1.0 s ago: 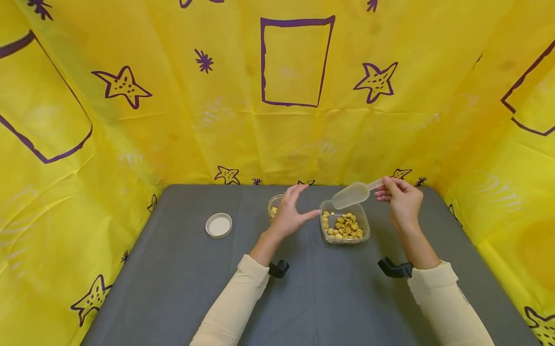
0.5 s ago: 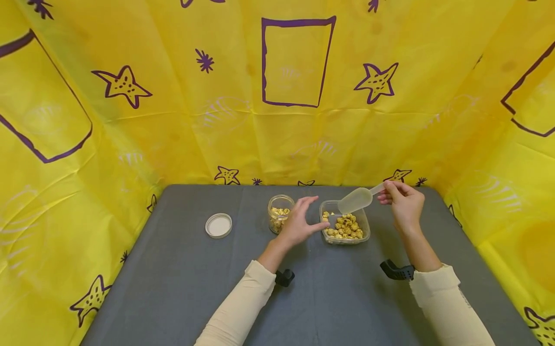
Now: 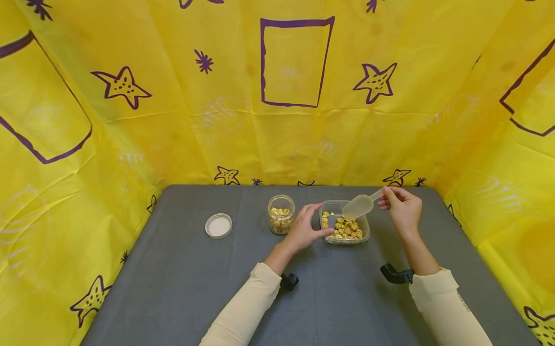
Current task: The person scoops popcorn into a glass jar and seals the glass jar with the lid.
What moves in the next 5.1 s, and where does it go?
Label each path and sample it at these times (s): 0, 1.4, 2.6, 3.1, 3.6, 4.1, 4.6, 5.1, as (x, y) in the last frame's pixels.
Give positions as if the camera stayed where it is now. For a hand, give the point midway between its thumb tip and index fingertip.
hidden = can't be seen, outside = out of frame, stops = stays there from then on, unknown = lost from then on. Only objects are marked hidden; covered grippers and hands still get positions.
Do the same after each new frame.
translucent plastic scoop: (361, 206) (362, 212) (353, 225) (352, 226) (354, 224) (350, 224) (355, 222) (356, 218)
right hand: (382, 188) (375, 195) (374, 219) (372, 219) (375, 218) (370, 218) (376, 218) (378, 213)

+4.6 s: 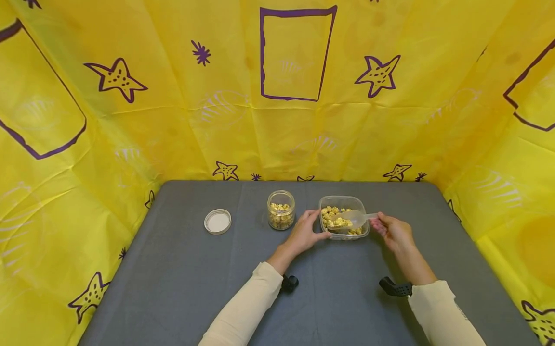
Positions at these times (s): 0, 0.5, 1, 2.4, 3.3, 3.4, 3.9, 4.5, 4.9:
translucent plastic scoop: (356, 218) (356, 214) (357, 212) (355, 204) (337, 192) (335, 191) (326, 187) (313, 188) (308, 189)
left hand: (324, 222) (324, 222) (324, 221) (322, 210) (303, 198) (301, 198) (288, 197) (278, 198) (275, 201)
right hand: (377, 214) (378, 209) (381, 206) (378, 196) (361, 182) (359, 180) (351, 176) (336, 175) (330, 176)

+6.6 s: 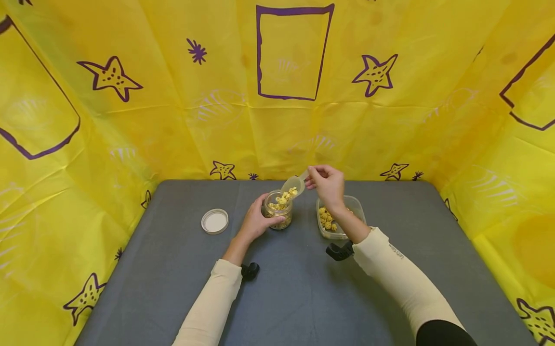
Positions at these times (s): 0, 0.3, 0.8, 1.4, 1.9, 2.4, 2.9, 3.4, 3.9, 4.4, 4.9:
translucent plastic scoop: (294, 187) (293, 188) (300, 187) (306, 188) (319, 189) (330, 190) (344, 196) (350, 207) (351, 217) (349, 219) (348, 221)
right hand: (306, 168) (304, 167) (316, 168) (324, 168) (340, 170) (355, 173) (372, 182) (379, 196) (378, 208) (374, 212) (374, 218)

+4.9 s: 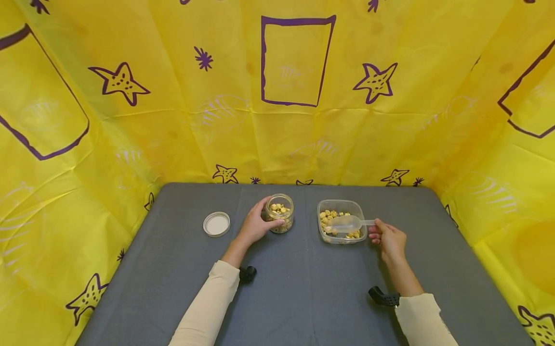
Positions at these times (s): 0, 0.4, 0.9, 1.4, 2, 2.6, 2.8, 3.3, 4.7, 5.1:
right hand: (374, 222) (381, 222) (397, 213) (384, 194) (340, 190) (309, 198) (301, 202) (287, 212) (276, 213) (277, 213)

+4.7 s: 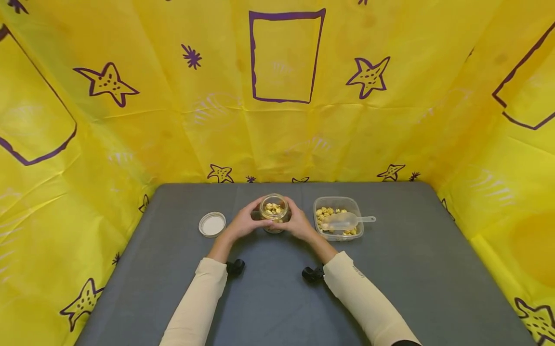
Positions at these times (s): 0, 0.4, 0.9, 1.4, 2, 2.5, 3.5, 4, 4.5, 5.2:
round white jar lid: (212, 224) (212, 224) (212, 224) (212, 224) (213, 224) (214, 225) (230, 218) (239, 214) (245, 211) (246, 208)
left hand: (267, 210) (255, 210) (235, 210) (216, 215) (207, 225) (207, 228) (225, 219) (235, 214) (240, 210) (243, 204)

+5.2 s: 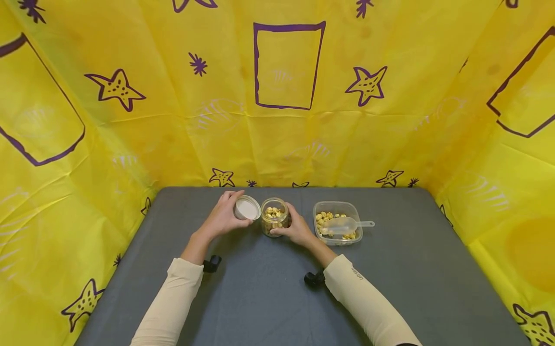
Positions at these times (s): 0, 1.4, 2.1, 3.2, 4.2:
round white jar lid: (247, 209) (270, 201) (274, 204) stops
left hand: (244, 207) (271, 199) (278, 204) stops

